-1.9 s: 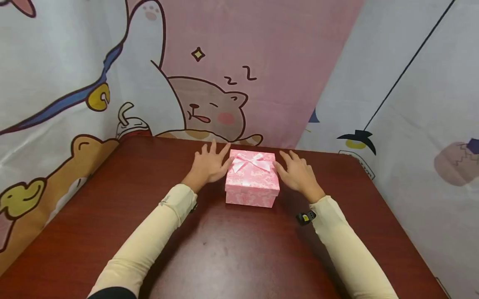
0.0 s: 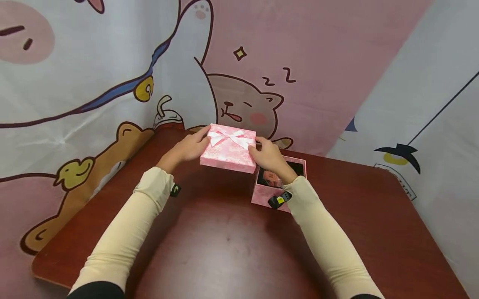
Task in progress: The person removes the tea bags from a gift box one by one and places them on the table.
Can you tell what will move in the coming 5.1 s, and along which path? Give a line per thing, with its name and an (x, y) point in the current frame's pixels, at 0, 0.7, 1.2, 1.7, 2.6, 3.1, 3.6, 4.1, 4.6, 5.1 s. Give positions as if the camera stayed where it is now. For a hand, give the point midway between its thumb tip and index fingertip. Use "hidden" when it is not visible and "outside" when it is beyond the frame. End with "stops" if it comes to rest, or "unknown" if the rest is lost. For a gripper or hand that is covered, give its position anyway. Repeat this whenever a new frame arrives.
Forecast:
pink gift box lid with bow: (229, 147) (218, 156) (215, 162) (215, 166) (220, 168) stops
red tea bag: (271, 178) (271, 178) (271, 178) (271, 178) (271, 178) (271, 178) (271, 178) (279, 178) (279, 175) (282, 171)
left hand: (215, 130) (206, 143) (205, 152) (206, 157) (234, 147) (274, 159) stops
right hand: (257, 142) (241, 155) (237, 162) (238, 169) (279, 154) (294, 162) (291, 163) (284, 174) (285, 170) (290, 166)

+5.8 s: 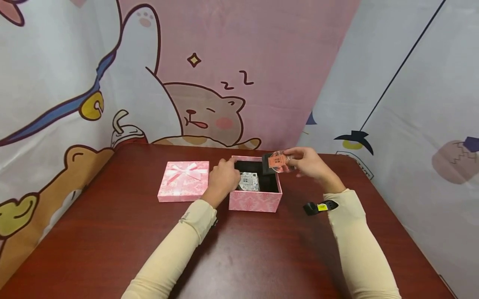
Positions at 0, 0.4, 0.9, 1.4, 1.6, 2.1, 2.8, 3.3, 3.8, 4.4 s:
red tea bag: (276, 163) (291, 164) (293, 173) (291, 180) stops
right hand: (291, 157) (306, 159) (308, 169) (302, 177) (301, 178) (303, 175) (304, 175) (305, 169) (292, 158) (261, 163)

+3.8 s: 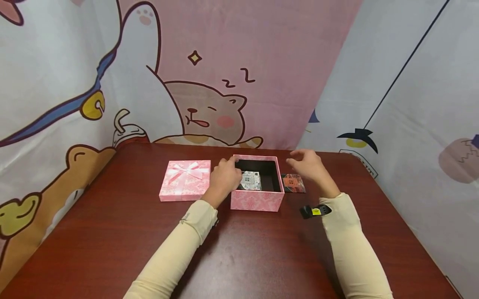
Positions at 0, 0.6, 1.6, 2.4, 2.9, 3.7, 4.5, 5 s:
white tea bag: (251, 180) (251, 180) (249, 179) (251, 169) (284, 160) (318, 171) (322, 181) (322, 183)
right hand: (295, 157) (263, 163) (257, 168) (262, 165) (301, 157) (335, 167) (339, 178) (337, 180)

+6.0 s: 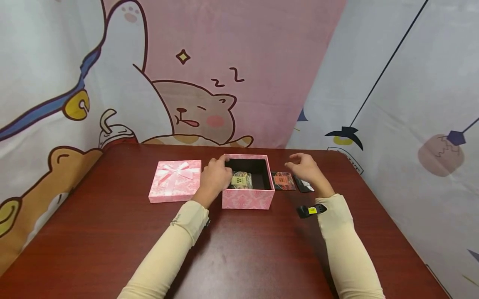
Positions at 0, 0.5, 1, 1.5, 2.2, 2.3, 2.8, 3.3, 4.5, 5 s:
yellow tea bag: (241, 180) (241, 180) (241, 180) (239, 181) (238, 180) (238, 180) (242, 172) (269, 159) (327, 170) (334, 176)
right hand: (294, 160) (268, 154) (250, 166) (247, 168) (243, 175) (242, 176) (249, 168) (280, 155) (340, 167) (347, 174)

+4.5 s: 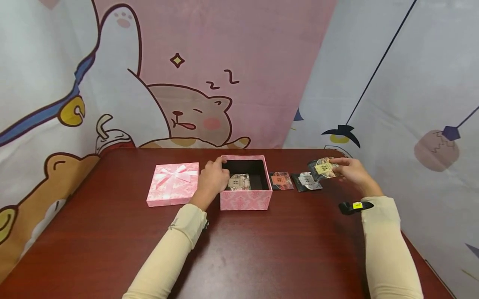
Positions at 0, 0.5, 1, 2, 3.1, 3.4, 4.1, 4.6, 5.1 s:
yellow tea bag: (323, 169) (330, 174) (333, 179) stops
right hand: (337, 165) (345, 172) (349, 177) (345, 172) (293, 155) (275, 157) (248, 164) (244, 170) (243, 171)

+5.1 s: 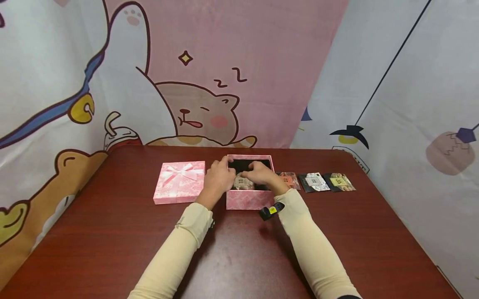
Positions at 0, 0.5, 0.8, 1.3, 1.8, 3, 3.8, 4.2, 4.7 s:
beige tea bag: (244, 181) (243, 178) (242, 175) (259, 171) (284, 171) (292, 199) stops
right hand: (250, 171) (245, 175) (248, 172) (270, 166) (300, 168) (306, 195) (310, 190) (301, 178) (280, 165)

